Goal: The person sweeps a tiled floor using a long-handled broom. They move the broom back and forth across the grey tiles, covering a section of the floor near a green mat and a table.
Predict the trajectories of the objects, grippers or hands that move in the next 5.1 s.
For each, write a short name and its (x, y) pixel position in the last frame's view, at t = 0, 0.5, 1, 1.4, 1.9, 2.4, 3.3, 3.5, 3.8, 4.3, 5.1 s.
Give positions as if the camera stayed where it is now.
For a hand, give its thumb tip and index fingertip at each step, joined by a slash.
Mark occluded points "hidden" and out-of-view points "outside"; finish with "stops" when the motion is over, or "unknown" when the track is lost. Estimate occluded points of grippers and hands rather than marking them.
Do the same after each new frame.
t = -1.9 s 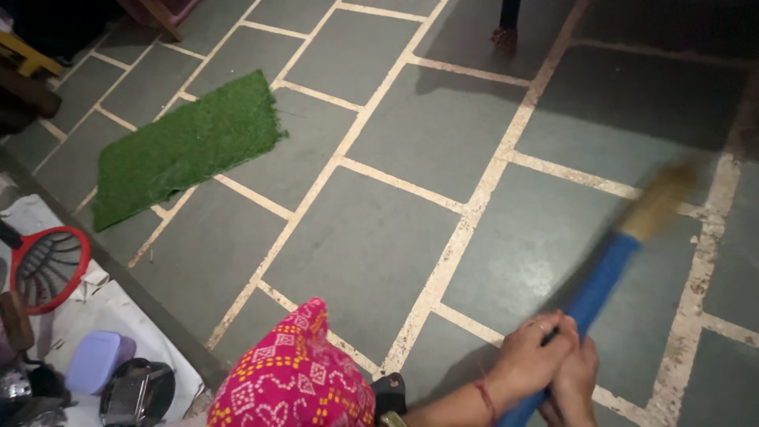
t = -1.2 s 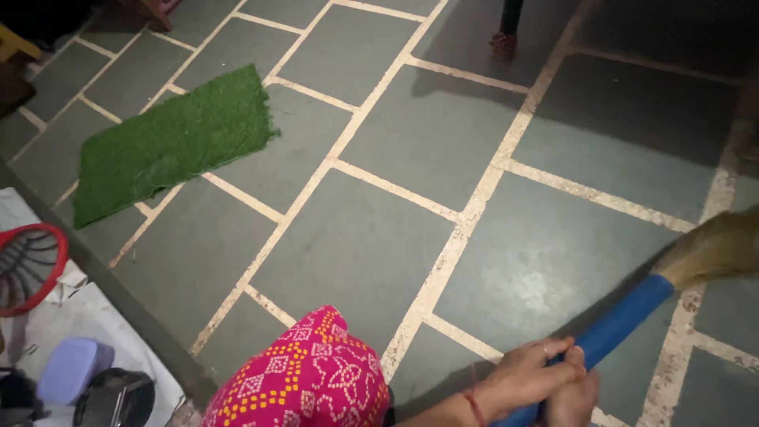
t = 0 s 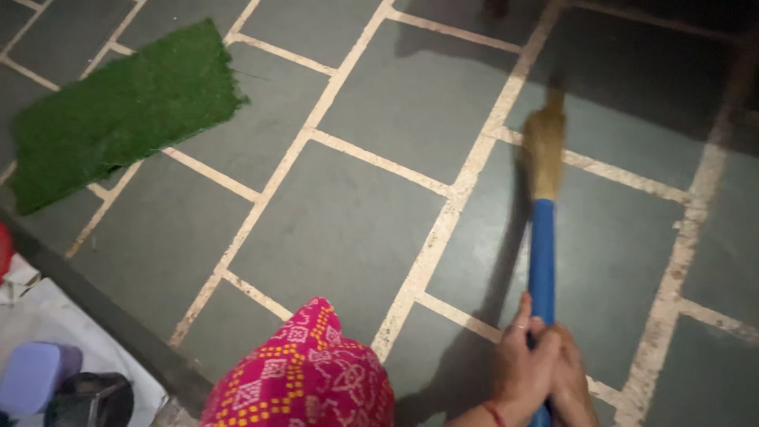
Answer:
grass broom with blue handle: (543, 237) (566, 251) (628, 298) (530, 245) (535, 254) (610, 258) (519, 258) (533, 258) (581, 263) (580, 262) (556, 256)
left hand: (556, 330)/(530, 292) (545, 340)/(528, 308) (576, 360)/(566, 325) (540, 336)/(516, 305) (532, 336)/(518, 309) (576, 335)/(558, 309) (522, 332)/(511, 319) (534, 332)/(519, 317) (553, 328)/(540, 316) (555, 332)/(538, 318) (537, 329)/(522, 321)
right hand: (543, 324)/(536, 332) (530, 336)/(521, 346) (559, 346)/(544, 345) (527, 333)/(522, 341) (519, 340)/(521, 337) (566, 324)/(556, 330) (519, 335)/(522, 328) (527, 333)/(526, 329) (545, 329)/(544, 332) (546, 326)/(542, 327) (529, 327)/(528, 329)

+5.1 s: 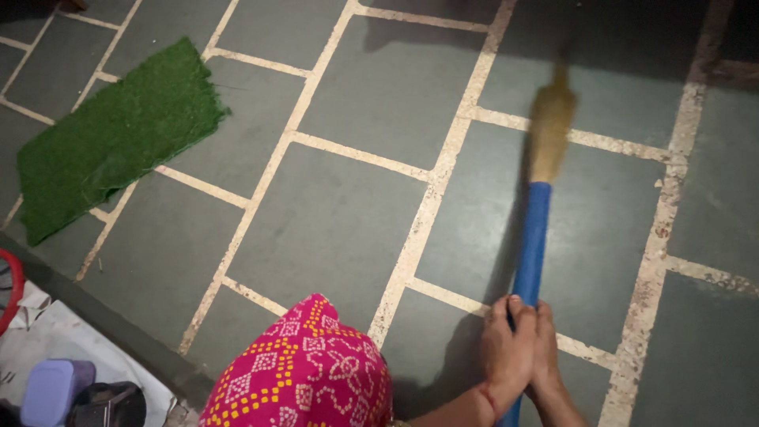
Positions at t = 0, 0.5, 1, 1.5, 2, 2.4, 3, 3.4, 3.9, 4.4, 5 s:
grass broom with blue handle: (535, 228) (466, 236) (439, 234) (496, 219) (414, 237) (461, 219) (490, 227) (412, 236) (508, 236) (474, 233) (441, 234)
left hand: (520, 301)/(509, 296) (489, 313)/(482, 311) (468, 304)/(464, 302) (495, 283)/(486, 269) (450, 302)/(435, 288) (468, 285)/(455, 266) (489, 297)/(466, 270) (438, 295)/(420, 277) (481, 302)/(471, 280) (470, 293)/(458, 271) (458, 298)/(444, 280)
right hand: (515, 300)/(517, 302) (483, 315)/(494, 304) (467, 303)/(474, 286) (493, 282)/(500, 275) (444, 305)/(453, 289) (463, 295)/(474, 278) (476, 292)/(479, 304) (428, 303)/(441, 293) (472, 301)/(486, 305) (459, 299)/(476, 292) (452, 310)/(463, 297)

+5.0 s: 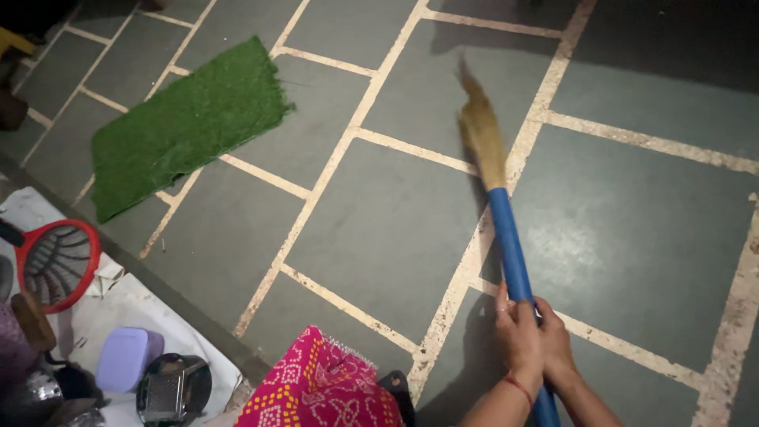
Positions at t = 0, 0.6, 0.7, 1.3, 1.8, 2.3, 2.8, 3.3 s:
grass broom with blue handle: (508, 235) (538, 237) (523, 236) (569, 241) (636, 253) (587, 245) (529, 239) (573, 248)
left hand: (528, 300)/(510, 282) (539, 304)/(525, 283) (536, 303)/(521, 283) (555, 308)/(545, 289) (586, 310)/(574, 293) (559, 309)/(551, 292) (532, 309)/(527, 297) (546, 315)/(539, 307)
right hand: (517, 314)/(526, 301) (526, 312)/(541, 306) (525, 313)/(538, 304) (538, 316)/(561, 313) (566, 304)/(559, 319) (547, 317)/(554, 315) (528, 324)/(541, 316) (538, 323)/(550, 326)

